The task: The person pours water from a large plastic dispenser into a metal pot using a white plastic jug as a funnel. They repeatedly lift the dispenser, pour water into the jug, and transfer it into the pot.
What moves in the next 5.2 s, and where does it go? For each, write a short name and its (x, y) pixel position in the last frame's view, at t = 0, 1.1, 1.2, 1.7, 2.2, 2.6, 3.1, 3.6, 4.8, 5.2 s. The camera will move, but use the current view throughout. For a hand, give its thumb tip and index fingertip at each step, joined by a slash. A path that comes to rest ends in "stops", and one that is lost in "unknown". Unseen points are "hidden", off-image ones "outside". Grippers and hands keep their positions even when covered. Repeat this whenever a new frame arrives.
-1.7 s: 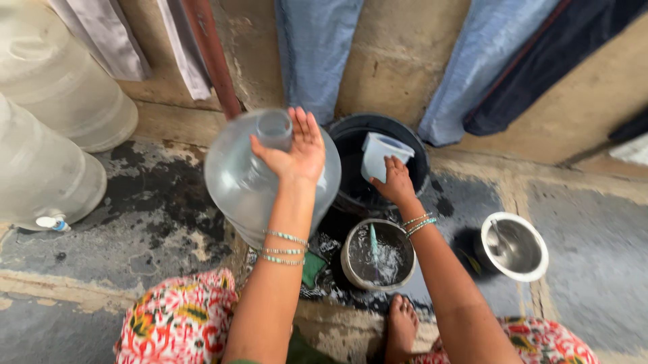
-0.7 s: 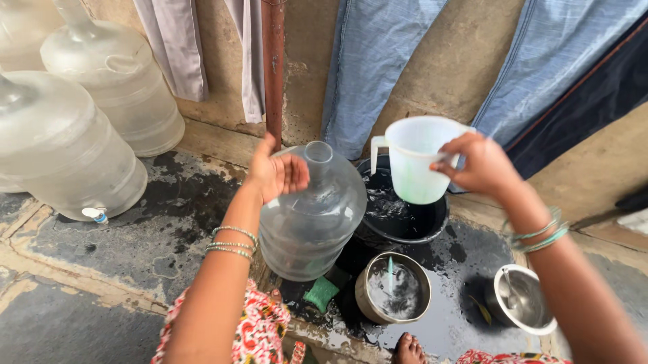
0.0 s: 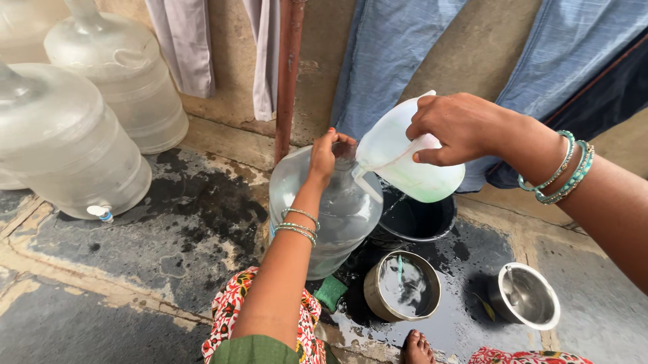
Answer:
large clear water bottle with blue label: (326, 210) (323, 213) (325, 213) (321, 212) (319, 179) (339, 206) (411, 150) (376, 213) (383, 180) (367, 212)
white plastic jug: (413, 154) (414, 143) (425, 154) (410, 217) (422, 208) hidden hidden hidden hidden hidden
left hand: (331, 124)/(354, 139) (323, 137)/(321, 148) (319, 153)/(310, 153) (291, 178)/(274, 173) (218, 156)/(216, 171) (266, 147)/(244, 156) (276, 133)/(282, 97) (323, 156)/(300, 146) (293, 135)/(275, 117) (305, 152)/(275, 150)
right hand: (420, 157)/(412, 142) (411, 154)/(410, 139) (428, 168)/(423, 154) (400, 231)/(400, 206) (381, 139)/(402, 126) (458, 217)/(451, 243) (545, 229)/(533, 223) (497, 254)/(477, 274) (521, 239)/(500, 235) (492, 254)/(479, 258)

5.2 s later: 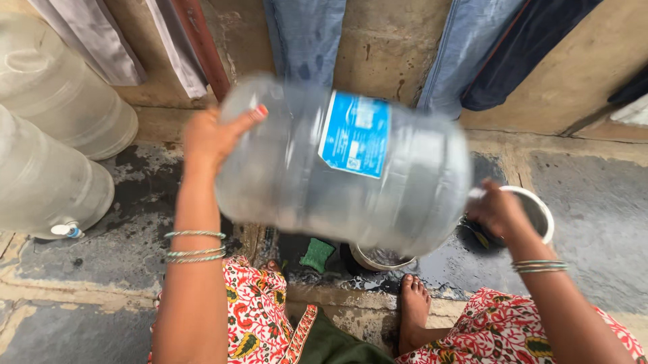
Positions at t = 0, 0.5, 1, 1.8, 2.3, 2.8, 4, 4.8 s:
large clear water bottle with blue label: (344, 165) (346, 145) (350, 88) (350, 100) (332, 172) (432, 144) (513, 70) (430, 41)
left hand: (262, 116)/(235, 121) (254, 106)/(233, 105) (146, 93)/(168, 53) (168, 85)/(171, 70) (262, 113)/(216, 115) (507, 154)/(539, 31) (358, 34)/outside (426, 169)/(415, 154)
right hand: (489, 178)/(477, 185) (496, 173)/(483, 178) (569, 142)/(542, 133) (552, 147)/(526, 142) (460, 203)/(445, 206) (396, 214)/(378, 203) (420, 181)/(407, 167) (404, 162)/(392, 149)

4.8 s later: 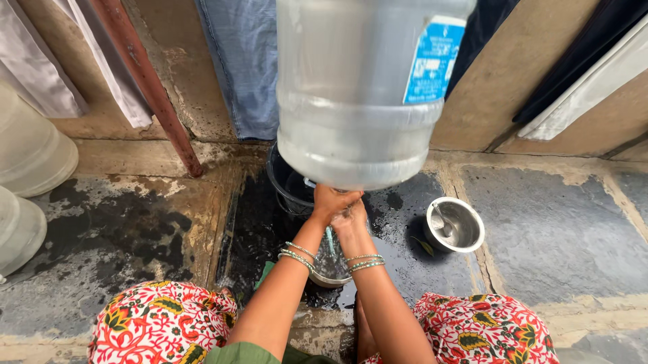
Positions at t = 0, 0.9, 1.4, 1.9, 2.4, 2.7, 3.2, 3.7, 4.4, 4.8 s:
large clear water bottle with blue label: (364, 76) (429, 106) (382, 81) (404, 135) (336, 104) (386, 74) outside (416, 39) outside (300, 43)
left hand: (370, 187)/(361, 174) (381, 212)/(368, 199) (376, 195)/(362, 180) (354, 214)/(344, 199) (338, 200)/(330, 184) (346, 183)/(345, 166) (325, 179)/(347, 179) (323, 186)/(340, 186) (297, 140)/(324, 144) (272, 162)/(290, 152)
right hand: (355, 184)/(343, 172) (372, 214)/(361, 200) (363, 185)/(350, 175) (372, 214)/(366, 203) (343, 211)/(346, 197) (335, 214)/(341, 198) (358, 151)/(379, 127) (342, 164)/(362, 144) (335, 122)/(359, 97) (277, 170)/(289, 151)

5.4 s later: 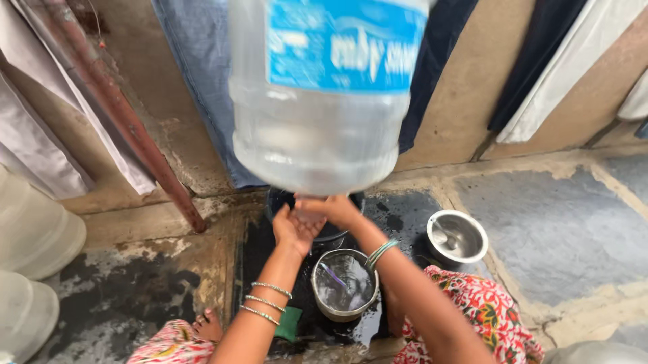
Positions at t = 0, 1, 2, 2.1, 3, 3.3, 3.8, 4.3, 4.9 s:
large clear water bottle with blue label: (322, 86) (392, 106) (373, 136) (382, 140) (376, 150) (372, 161) (265, 125) (331, 104) (242, 95)
left hand: (280, 198)/(302, 189) (245, 169)/(234, 135) (186, 174)/(216, 134) (193, 169)/(217, 133) (197, 169)/(225, 131) (180, 161)/(207, 135) (167, 174)/(206, 139) (185, 151)/(210, 131) (163, 174)/(204, 132)
right hand: (301, 204)/(302, 183) (326, 213)/(331, 173) (337, 200)/(346, 169) (345, 201)/(353, 170) (334, 203)/(337, 181) (343, 209)/(348, 183) (330, 210)/(334, 181) (323, 211)/(325, 183) (323, 202)/(331, 170)

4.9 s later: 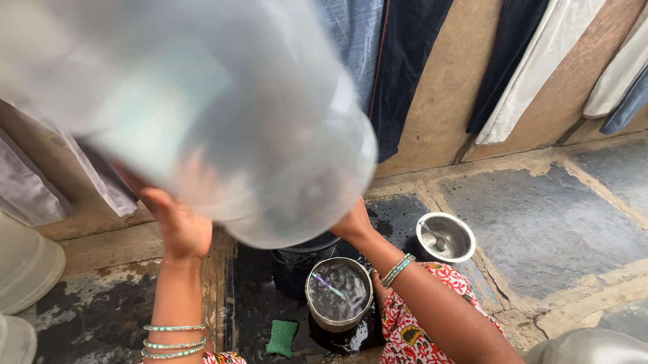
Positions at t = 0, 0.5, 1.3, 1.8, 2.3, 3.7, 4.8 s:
large clear water bottle with blue label: (223, 111) (373, 109) (292, 116) (316, 129) (229, 150) (334, 126) (298, 135)
left hand: (145, 195)/(186, 150) (184, 178)/(205, 141) (191, 200)/(201, 143) (164, 178)/(190, 142) (114, 189)/(172, 145) (148, 196)/(207, 142) (130, 179)/(189, 132)
right hand: (309, 213)/(316, 181) (315, 224)/(315, 192) (313, 208)/(325, 176) (329, 214)/(336, 177) (321, 211)/(329, 178) (323, 205)/(332, 172) (322, 202)/(327, 176)

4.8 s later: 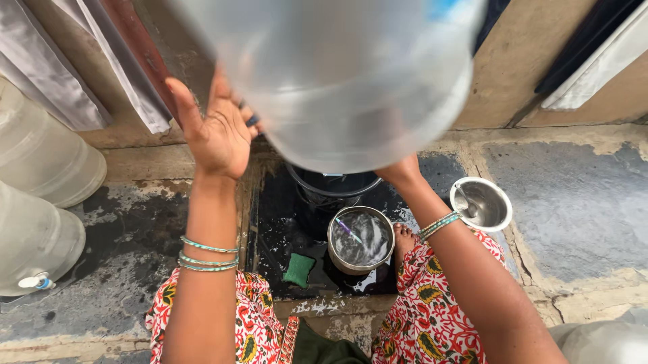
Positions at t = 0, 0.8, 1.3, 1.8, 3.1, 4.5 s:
large clear water bottle with blue label: (344, 66) (246, 71) (338, 66) (407, 71) (642, 102) (554, 262)
left hand: (164, 89)/(227, 46) (198, 102)/(251, 79) (176, 92)/(231, 65) (313, 143)/(331, 139) (335, 161)/(343, 156) (264, 141)/(264, 128)
right hand: (357, 147)/(367, 118) (350, 174)/(351, 127) (348, 150)/(359, 119) (352, 155)/(362, 142) (519, 72)/(501, 65) unknown

